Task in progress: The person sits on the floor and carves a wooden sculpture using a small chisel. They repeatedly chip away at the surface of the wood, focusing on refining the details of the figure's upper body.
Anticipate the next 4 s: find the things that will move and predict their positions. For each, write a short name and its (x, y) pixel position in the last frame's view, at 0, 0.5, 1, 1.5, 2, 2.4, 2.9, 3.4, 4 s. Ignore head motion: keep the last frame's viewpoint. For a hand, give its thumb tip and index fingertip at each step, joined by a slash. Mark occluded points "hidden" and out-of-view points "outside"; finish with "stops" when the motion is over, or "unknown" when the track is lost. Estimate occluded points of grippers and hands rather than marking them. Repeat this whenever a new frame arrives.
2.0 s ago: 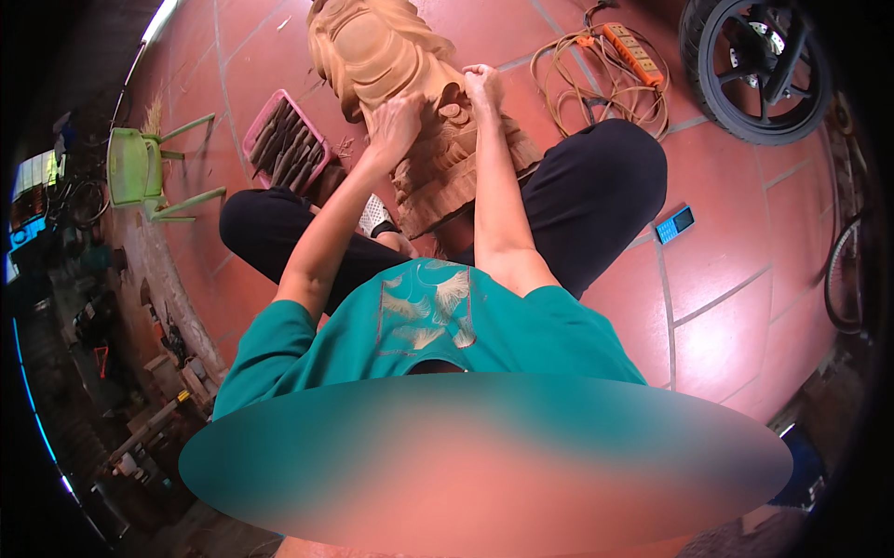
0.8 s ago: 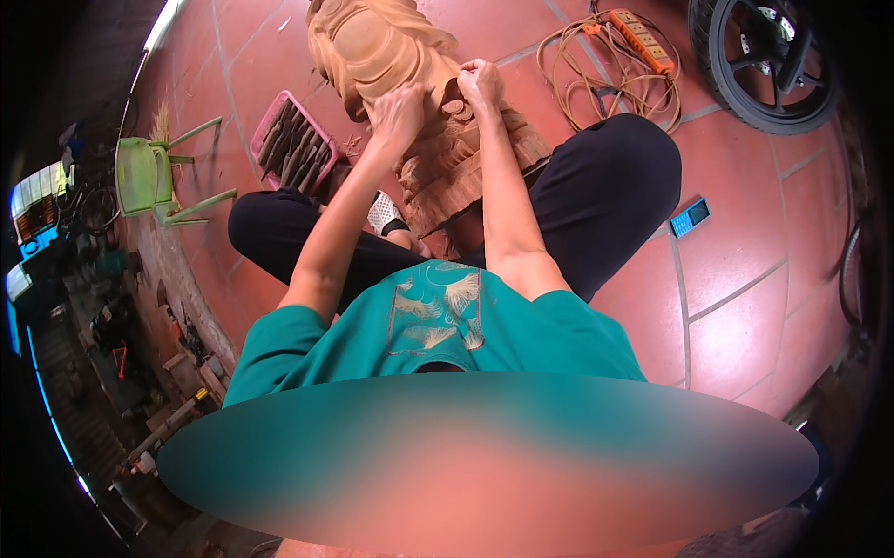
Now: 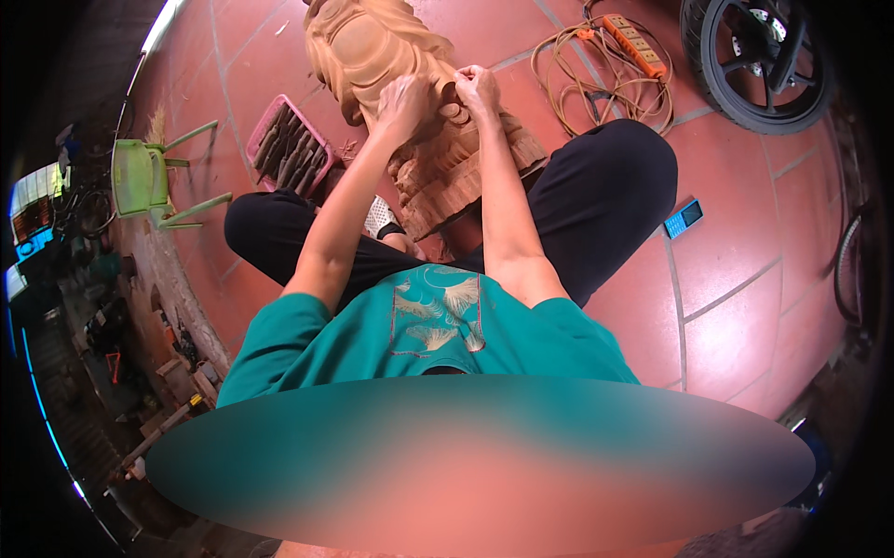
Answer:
small metal chisel: hidden hidden hidden hidden (437, 92) hidden hidden hidden (405, 97)
left hand: (425, 86)/(420, 92) (421, 77)/(418, 81) (429, 80)/(429, 83) (431, 86)/(429, 90) (431, 97)/(431, 99) (429, 91)/(426, 95) (428, 70)/(424, 75) (432, 59)/(428, 63) (394, 107)/(400, 98)

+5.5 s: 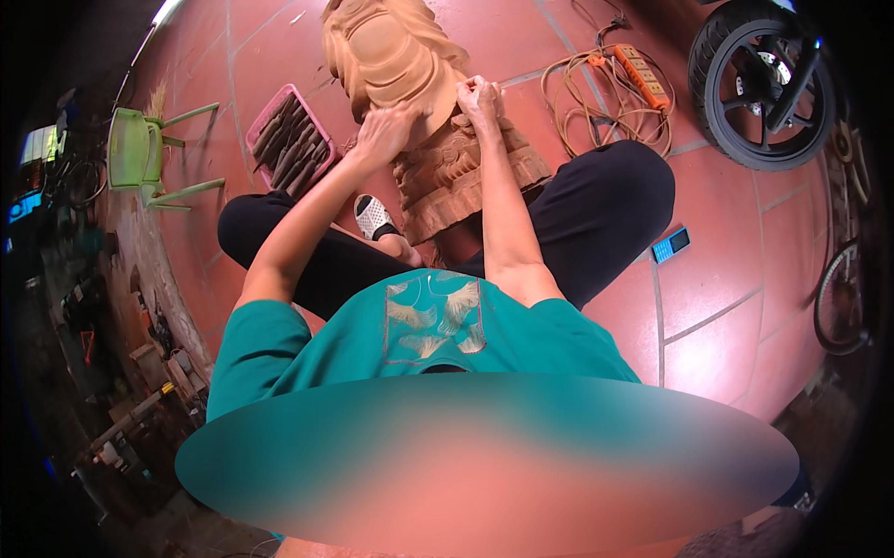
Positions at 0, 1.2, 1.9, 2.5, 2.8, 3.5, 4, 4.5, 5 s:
small metal chisel: (418, 114) (300, 73) (269, 75) (299, 74) (268, 75) (312, 76) (355, 117) stops
left hand: (414, 117)/(418, 117) (289, 78)/(294, 73) (262, 83)/(267, 65) (279, 86)/(290, 74) (252, 88)/(258, 78) (293, 84)/(302, 80) (340, 125)/(347, 119) (331, 127)/(341, 121) (332, 124)/(340, 120)
right hand: (458, 83)/(464, 86) (389, 155)/(397, 99) (463, 82)/(473, 74) (446, 84)/(467, 71) (446, 82)/(467, 69) (452, 88)/(473, 75) (452, 90)/(469, 73) stops

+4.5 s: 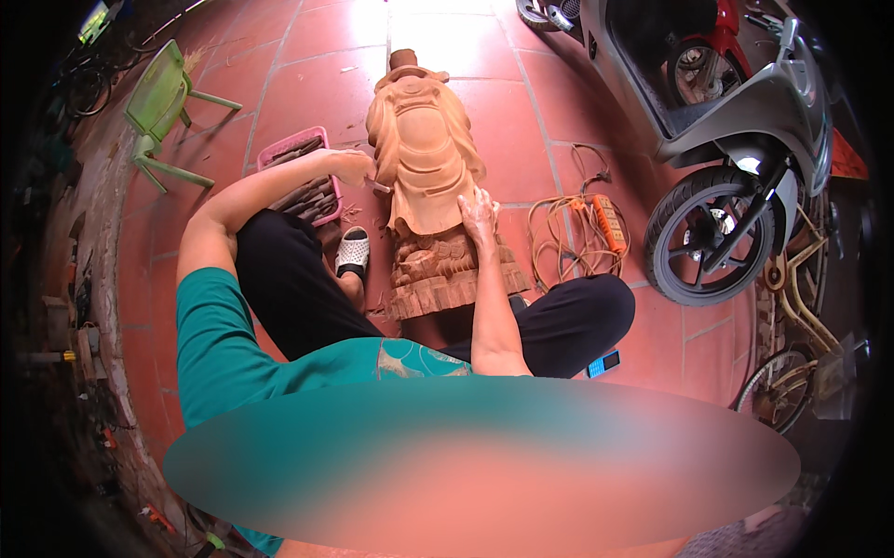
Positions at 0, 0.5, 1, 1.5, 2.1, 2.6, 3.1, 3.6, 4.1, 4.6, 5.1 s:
small metal chisel: (376, 184) (378, 184) (375, 185) (368, 182) (357, 183) (358, 186) (360, 183) (362, 179) (370, 180) (395, 207) (405, 219)
left hand: (356, 185)/(364, 184) (359, 184)/(364, 183) (354, 182)/(358, 183) (346, 179)/(352, 179) (341, 181)/(348, 181) (341, 182)/(350, 183) (343, 180)/(350, 181) (344, 173)/(353, 173) (350, 175)/(360, 178) (382, 204)/(403, 204) (393, 217)/(403, 215)
right hand: (459, 197)/(476, 186) (460, 197)/(477, 185) (460, 198)/(477, 185) (459, 195)/(475, 183) (457, 197)/(474, 186) (443, 207)/(458, 191) (398, 237)/(409, 208) (425, 222)/(431, 225) (412, 236)/(423, 230) (469, 197)/(473, 195) (458, 197)/(467, 194)

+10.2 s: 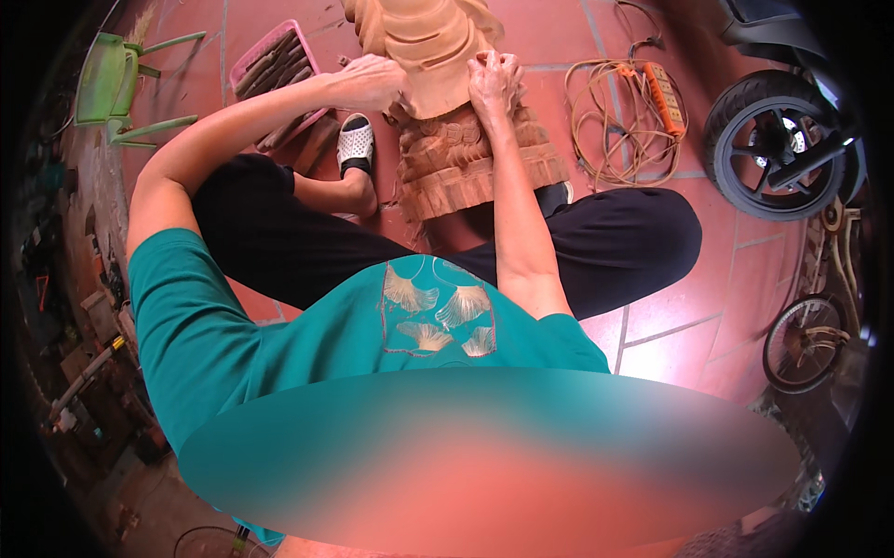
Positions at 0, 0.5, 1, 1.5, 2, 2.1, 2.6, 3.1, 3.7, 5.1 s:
small metal chisel: (400, 99) (402, 104) (404, 107) (400, 102) (406, 113) (398, 97) (408, 107) (423, 91) (434, 94) (456, 103)
left hand: (383, 101)/(404, 102) (384, 100)/(401, 99) (385, 105)/(400, 106) (386, 99)/(395, 98) (387, 109)/(408, 112) (380, 96)/(402, 98) (390, 107)/(412, 108) (408, 92)/(425, 90) (411, 95)/(431, 95) (433, 106)/(436, 101)
right hand: (468, 63)/(481, 58) (469, 64)/(482, 57) (469, 64)/(481, 58) (468, 64)/(479, 58) (469, 64)/(481, 57) (469, 63)/(480, 57) (478, 60)/(481, 57) (519, 59)/(512, 52) (503, 62)/(498, 56) (528, 66)/(523, 59)

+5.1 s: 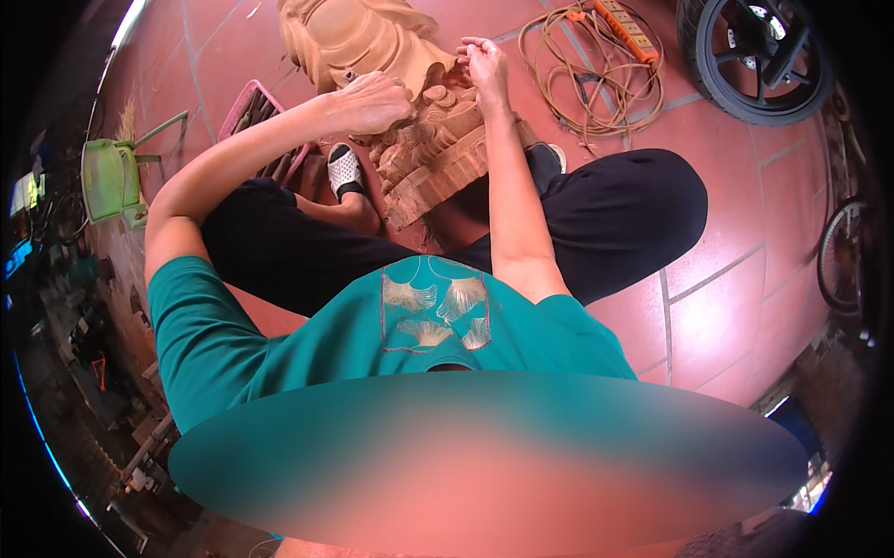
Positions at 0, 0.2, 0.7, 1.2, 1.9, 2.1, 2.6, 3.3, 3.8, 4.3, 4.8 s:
small metal chisel: (408, 107) (404, 94) (393, 57) (411, 65) (475, 6) (450, 6) (441, 6) (430, 10) (415, 8) outside outside
left hand: (387, 118)/(389, 112) (387, 122)/(390, 119) (391, 63)/(399, 53) (398, 61)/(418, 47) (318, 13)/outside (296, 31)/(306, 12) (285, 39)/(288, 28) (333, 55)/(325, 49) (330, 54)/(321, 47) (333, 54)/(323, 47) (336, 52)/(328, 45)
right hand: (469, 46)/(462, 41) (469, 46)/(461, 42) (492, 36)/(485, 31) (424, 40)/(417, 45) (472, 13)/outside (450, 5)/outside (423, 5)/(428, 6) (400, 8)/(403, 6) (383, 5)/(389, 3) outside outside

